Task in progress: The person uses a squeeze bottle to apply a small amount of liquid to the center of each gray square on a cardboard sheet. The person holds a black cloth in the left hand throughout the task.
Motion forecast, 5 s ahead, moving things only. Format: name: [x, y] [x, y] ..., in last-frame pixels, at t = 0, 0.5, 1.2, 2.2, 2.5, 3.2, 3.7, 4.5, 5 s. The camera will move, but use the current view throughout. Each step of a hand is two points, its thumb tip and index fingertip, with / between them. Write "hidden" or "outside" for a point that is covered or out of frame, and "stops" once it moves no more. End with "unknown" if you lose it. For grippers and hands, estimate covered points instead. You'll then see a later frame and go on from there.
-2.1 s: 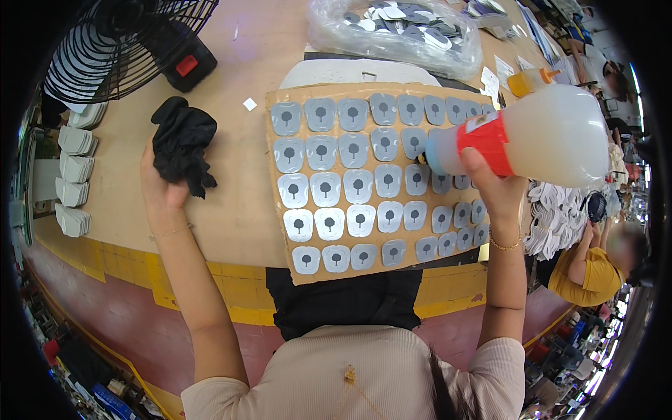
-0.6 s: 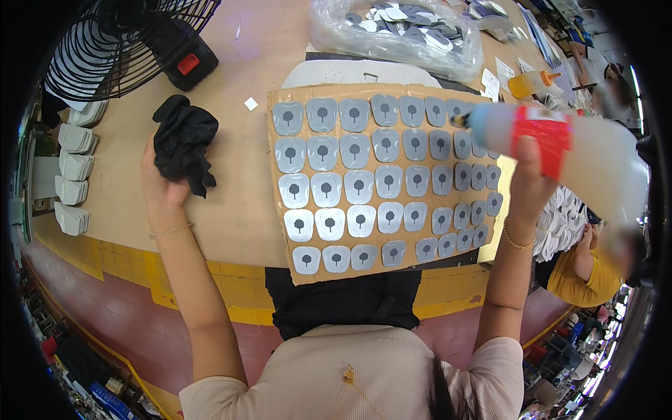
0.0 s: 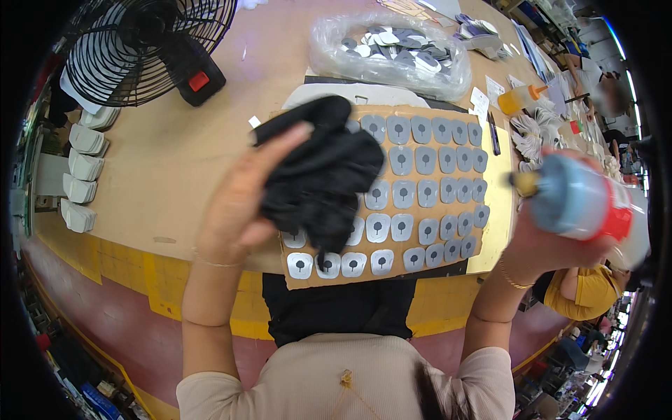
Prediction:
translucent squeeze bottle with blue cap and red tape: [603, 208] [518, 192] [530, 188] [533, 151] [478, 133] [497, 122] [479, 106] [474, 82] [563, 116]
crumpled black cloth: [320, 176] [390, 231] [188, 129] [211, 130] stops
left hand: [269, 138]/[305, 122] [409, 240]/[402, 197] [174, 118]/[175, 106] [161, 113]/[162, 101] [169, 111]/[170, 99] [174, 107]/[172, 98] [182, 105]/[177, 99] stops
right hand: [617, 253]/[593, 155] [538, 213]/[481, 157] [492, 185]/[499, 154] [505, 150]/[517, 123] [426, 148]/[450, 121] [449, 125]/[473, 104] [427, 116]/[448, 96] [424, 92]/[445, 76] [507, 80]/[529, 61]

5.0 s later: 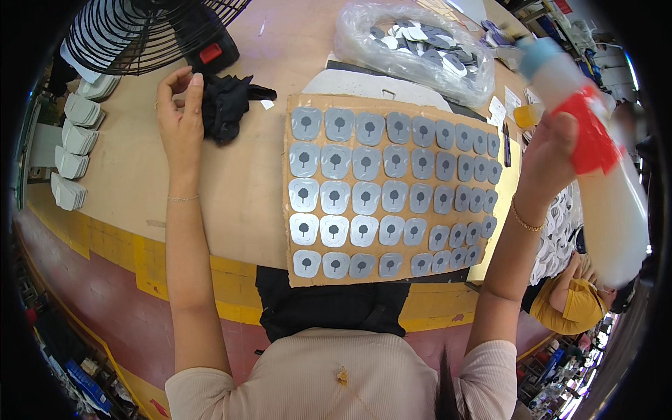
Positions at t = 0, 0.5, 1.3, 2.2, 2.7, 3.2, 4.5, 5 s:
translucent squeeze bottle with blue cap and red tape: [594, 155] [512, 99] [542, 126] [573, 179] [510, 155] [628, 226] [612, 228] [528, 191]
right hand: [551, 109]/[570, 94] [458, 105]/[482, 86] [498, 122]/[517, 106] [569, 182]/[552, 139] [452, 164]/[478, 137] [639, 249]/[636, 205] [621, 253]/[612, 190] [477, 189]/[503, 165]

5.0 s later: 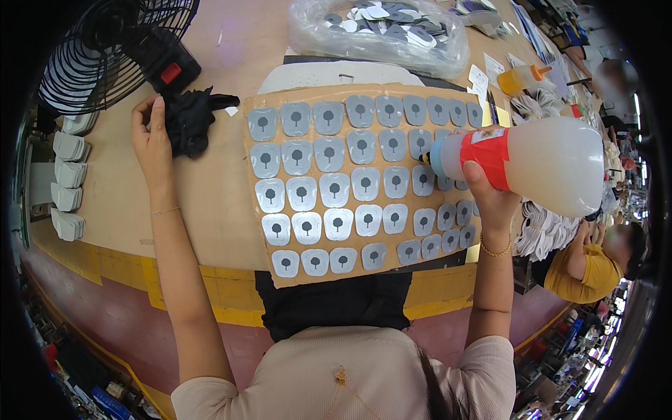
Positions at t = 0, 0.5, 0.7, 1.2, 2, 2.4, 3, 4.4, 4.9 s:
translucent squeeze bottle with blue cap and red tape: [517, 160] [624, 212] [583, 183] [523, 145] [557, 154] [508, 133] [600, 184] [594, 199] [569, 179]
right hand: [458, 164]/[485, 135] [633, 251]/[625, 173] [586, 188]/[587, 152] [476, 142]/[499, 124] [552, 158]/[542, 117] [451, 142]/[478, 114] [615, 205]/[602, 151] [592, 206]/[595, 157] [544, 173]/[564, 152]

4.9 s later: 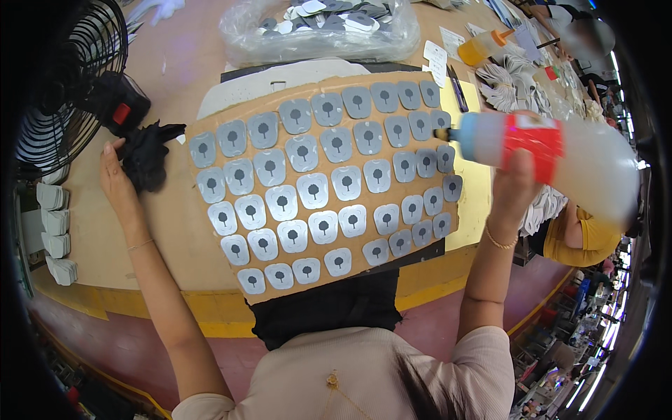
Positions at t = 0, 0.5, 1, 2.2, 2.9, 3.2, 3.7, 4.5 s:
translucent squeeze bottle with blue cap and red tape: [548, 150] [506, 123] [602, 192] [551, 146] [520, 116] [502, 100] [565, 128] [534, 104]
right hand: [517, 148]/[540, 120] [459, 123]/[478, 107] [598, 188]/[599, 120] [537, 152]/[528, 100] [477, 115]/[487, 93] [455, 99]/[475, 78] [536, 133]/[547, 78] [502, 106]/[509, 68]

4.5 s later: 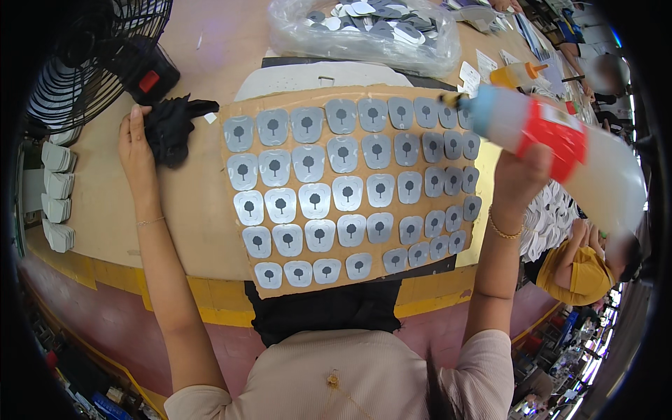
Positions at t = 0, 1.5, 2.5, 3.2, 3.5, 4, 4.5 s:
translucent squeeze bottle with blue cap and red tape: [561, 143] [593, 153] [510, 87] [606, 175] [535, 114] [502, 93] [602, 139]
right hand: [535, 141]/[543, 106] [589, 137]/[580, 87] [460, 82]/[475, 71] [604, 164]/[599, 87] [504, 117]/[510, 84] [451, 93]/[468, 76] [632, 175]/[593, 94]

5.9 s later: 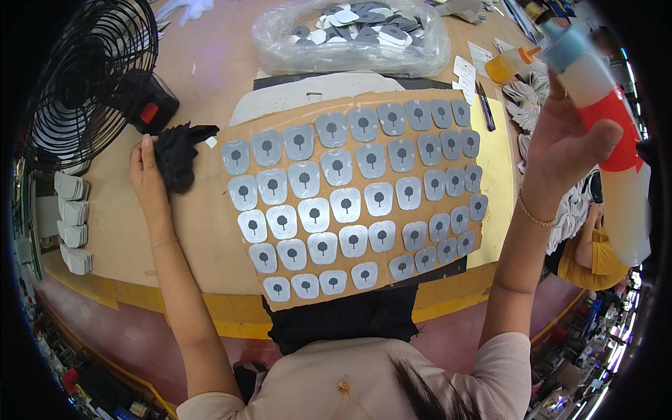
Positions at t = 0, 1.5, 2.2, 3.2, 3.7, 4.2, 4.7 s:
translucent squeeze bottle with blue cap and red tape: [611, 136] [573, 138] [547, 131] [527, 100] [603, 141] [539, 120] [612, 159]
right hand: [607, 117]/[593, 77] [586, 147]/[575, 109] [526, 129]/[534, 104] [483, 101]/[502, 83] [612, 145]/[597, 110] [499, 117]/[512, 104] [623, 182]/[607, 120]

